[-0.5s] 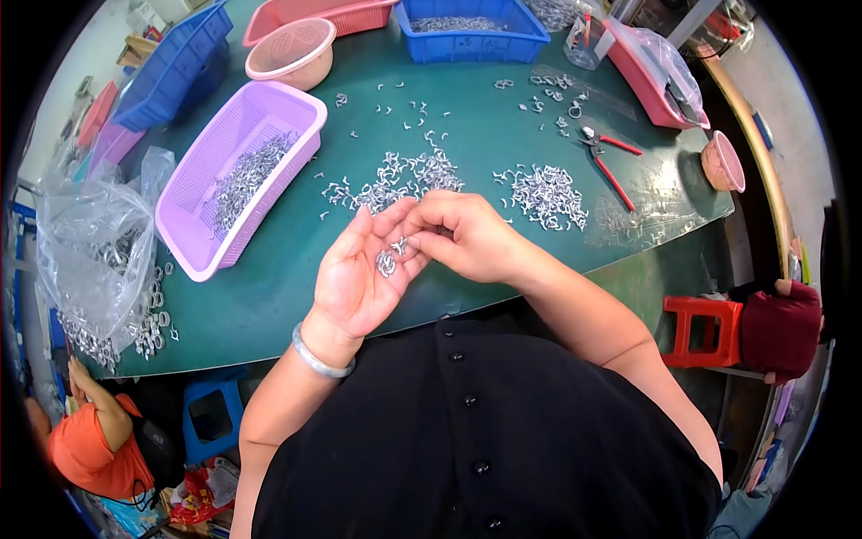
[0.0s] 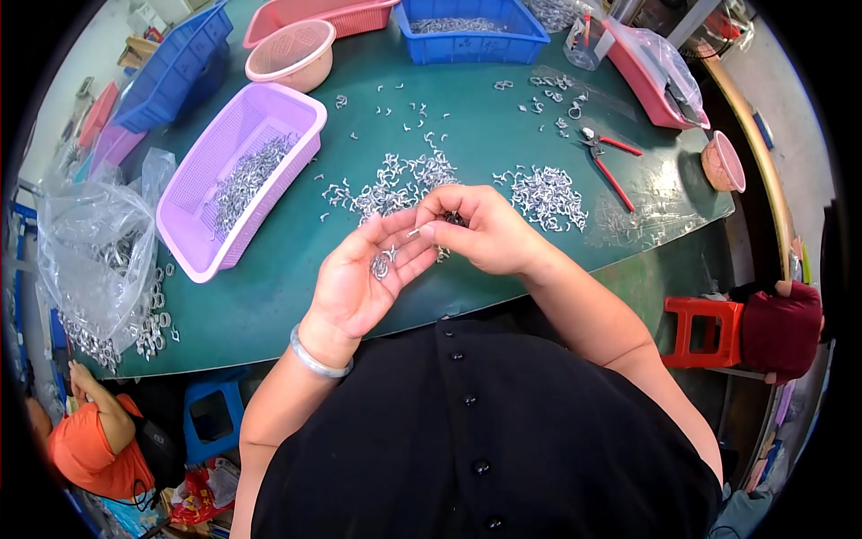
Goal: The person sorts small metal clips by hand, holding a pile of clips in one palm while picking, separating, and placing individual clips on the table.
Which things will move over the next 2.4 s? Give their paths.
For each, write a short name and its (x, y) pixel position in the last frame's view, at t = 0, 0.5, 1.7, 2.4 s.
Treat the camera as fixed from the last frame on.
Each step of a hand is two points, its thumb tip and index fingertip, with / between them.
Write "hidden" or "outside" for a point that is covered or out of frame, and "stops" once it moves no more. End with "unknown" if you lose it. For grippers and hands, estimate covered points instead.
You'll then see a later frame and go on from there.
bunch of small metal clips: (382, 264) (389, 267) hidden (316, 272)
bunch of small metal clips: (453, 218) (447, 232) (430, 241) hidden
left hand: (372, 212)/(413, 213) (398, 226)/(403, 238) (401, 237)/(410, 227) (275, 237)/(321, 216)
right hand: (426, 230)/(423, 231) (433, 202)/(421, 218) (431, 196)/(400, 219) (193, 127)/(199, 136)

